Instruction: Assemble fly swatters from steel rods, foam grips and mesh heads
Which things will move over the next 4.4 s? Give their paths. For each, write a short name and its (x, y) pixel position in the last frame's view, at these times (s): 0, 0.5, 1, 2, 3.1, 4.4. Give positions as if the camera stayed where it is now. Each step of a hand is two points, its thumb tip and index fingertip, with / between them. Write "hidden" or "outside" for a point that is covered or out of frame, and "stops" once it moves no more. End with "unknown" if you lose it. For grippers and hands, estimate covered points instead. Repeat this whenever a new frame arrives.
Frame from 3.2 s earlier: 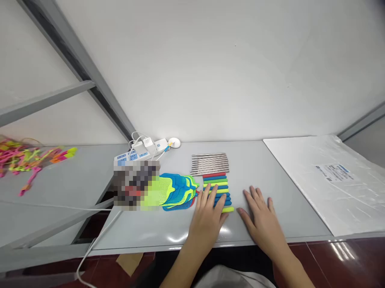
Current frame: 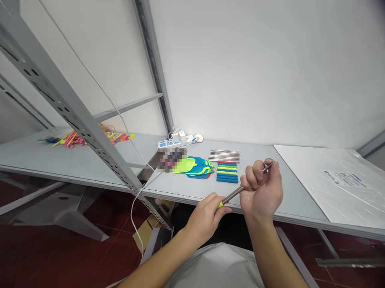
neon yellow foam grip: (220, 205) (211, 188) hidden hidden hidden (212, 216)
telescopic steel rod: (244, 186) (213, 181) (211, 172) (208, 157) (178, 181) (233, 203)
neon yellow mesh swatter head: (183, 165) (183, 165) (183, 165) (183, 165) (180, 167) (274, 177)
left hand: (229, 206)/(228, 212) (215, 187)/(222, 187) (203, 169)/(217, 179) (197, 161)/(211, 170) (176, 186)/(184, 194) (225, 213)/(228, 219)
right hand: (273, 161)/(265, 167) (227, 162)/(222, 177) (210, 162)/(210, 173) (210, 157)/(203, 157) (183, 172)/(177, 175) (286, 188)/(278, 189)

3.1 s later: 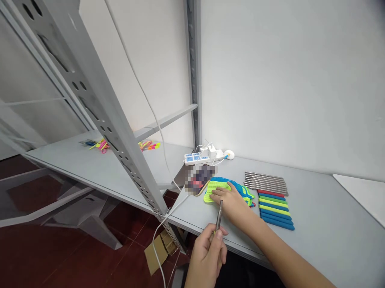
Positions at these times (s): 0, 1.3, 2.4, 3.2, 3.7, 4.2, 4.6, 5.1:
neon yellow foam grip: hidden outside outside (276, 275) (271, 252) (226, 249) (240, 237) (219, 232)
telescopic steel rod: (219, 217) outside (314, 280) (317, 278) (311, 266) (301, 259) (328, 277) (351, 269)
neon yellow mesh swatter head: (214, 190) outside outside outside outside outside outside hidden
left hand: (220, 227)/(226, 236) outside outside/(293, 254) (256, 235)/(271, 262) (289, 259)/(289, 249) (272, 254)/(270, 245) (277, 246)/(277, 248) (251, 231)/(254, 232)
right hand: (219, 200)/(211, 200) outside (352, 271)/(328, 267) (355, 276)/(328, 272) (330, 271)/(319, 277) outside/(374, 267) (367, 283)/(339, 278) outside

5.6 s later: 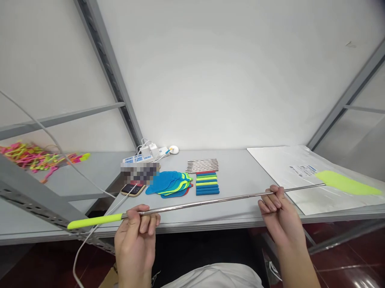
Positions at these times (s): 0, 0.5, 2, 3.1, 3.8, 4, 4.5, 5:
neon yellow foam grip: (95, 221) (144, 218) (158, 219) (175, 221) (141, 217) (180, 215) (159, 213) (181, 217)
telescopic steel rod: (223, 200) (262, 205) (256, 203) (258, 229) (228, 213) (237, 226) (215, 205) (216, 211)
neon yellow mesh swatter head: (346, 183) hidden (349, 189) (342, 241) (322, 210) (319, 242) (287, 192) (262, 205)
left hand: (134, 208)/(146, 208) (175, 208)/(187, 209) (156, 212)/(169, 216) (167, 213)/(181, 221) (142, 210)/(154, 214) (176, 209)/(187, 215) (158, 208)/(168, 209) (183, 210)/(195, 212)
right hand: (279, 186)/(274, 190) (237, 203)/(228, 207) (228, 206)/(224, 210) (219, 222)/(221, 222) (234, 213)/(234, 211) (219, 224)/(221, 221) (258, 203)/(248, 199) (239, 209)/(237, 225)

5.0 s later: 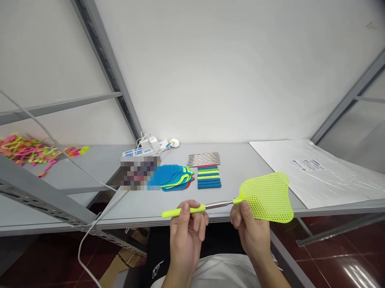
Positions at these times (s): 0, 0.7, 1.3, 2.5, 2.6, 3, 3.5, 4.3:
neon yellow foam grip: (183, 211) (254, 182) (253, 179) stops
telescopic steel rod: (219, 205) (262, 161) (247, 163) stops
neon yellow mesh swatter head: (266, 198) (276, 135) (238, 151) stops
blue foam grip: (209, 186) (209, 186) (209, 186) (211, 188) (210, 188) (210, 184) (189, 193) (200, 191)
telescopic steel rod: hidden hidden hidden (198, 145) (202, 137) (244, 139) (225, 186) (236, 181)
left hand: (185, 203)/(197, 205) (202, 196)/(205, 194) (203, 186)/(206, 184) (203, 195)/(202, 192) (203, 195)/(202, 191) (200, 187)/(203, 187) (193, 197)/(189, 192) (209, 190)/(209, 191)
right hand: (243, 202)/(240, 218) (253, 160)/(251, 161) (241, 167)/(243, 163) (201, 148)/(200, 147) (204, 142)/(202, 140) (246, 137)/(249, 127) (230, 186)/(231, 182) (236, 182)/(240, 176)

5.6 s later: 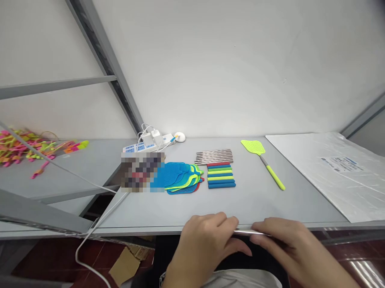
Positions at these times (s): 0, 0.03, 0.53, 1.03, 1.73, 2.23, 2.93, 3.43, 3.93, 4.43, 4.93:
blue foam grip: (187, 226) (186, 226) (194, 225) (186, 212) (131, 210) (152, 204) (239, 217) (231, 216) (227, 209) (215, 212) (209, 217)
telescopic steel rod: (247, 232) (246, 234) (232, 224) (201, 204) (148, 184) (171, 180) (263, 208) (254, 203) (240, 197) (227, 197) (222, 200)
blue mesh swatter head: (171, 174) (171, 174) (171, 174) (171, 174) (167, 178) (275, 159) (316, 197) (308, 187) (280, 162) (263, 155) (262, 160)
left hand: (251, 246)/(232, 232) (254, 249)/(235, 234) (147, 200)/(200, 201) (182, 202)/(194, 202) (138, 203)/(138, 217) (162, 197)/(164, 207) (245, 219)/(246, 217) (240, 216)/(242, 214) (232, 207)/(237, 216) (215, 203)/(224, 214) (214, 206)/(222, 217)
right hand: (257, 239)/(256, 243) (254, 239)/(253, 246) (240, 229)/(237, 231) (202, 208)/(203, 210) (159, 195)/(158, 181) (264, 171)/(263, 162) (294, 179)/(299, 183) (283, 162)/(291, 173) (252, 147)/(260, 153) (249, 165)/(250, 166) (238, 176)/(244, 187)

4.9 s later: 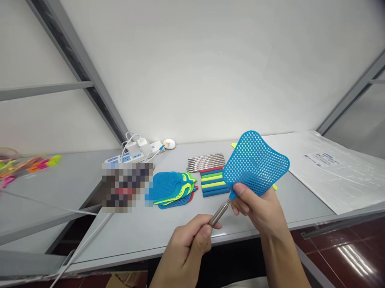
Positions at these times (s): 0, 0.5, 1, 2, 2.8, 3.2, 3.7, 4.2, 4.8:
blue foam grip: (207, 233) (200, 241) (159, 238) (152, 229) (116, 228) (89, 232) (142, 219) (165, 222) (106, 231)
telescopic steel rod: (220, 213) (218, 220) (212, 224) (243, 206) (261, 205) (254, 204) (271, 205) (282, 213) (231, 203)
blue mesh swatter head: (255, 165) (255, 176) (271, 209) (329, 186) hidden hidden hidden hidden (338, 179)
left hand: (212, 221)/(221, 230) (210, 241)/(217, 223) (198, 230)/(209, 215) (185, 213)/(197, 214) (149, 217)/(168, 216) (128, 220)/(150, 216) (129, 210)/(142, 218) (151, 212)/(166, 219) (95, 224)/(107, 230)
right hand: (233, 185)/(240, 195) (225, 205)/(217, 210) (222, 210)/(219, 218) (228, 208)/(220, 208) (248, 205)/(242, 203) (290, 190)/(280, 193) (311, 190)/(307, 196) (257, 211)/(248, 207) (323, 174)/(307, 182)

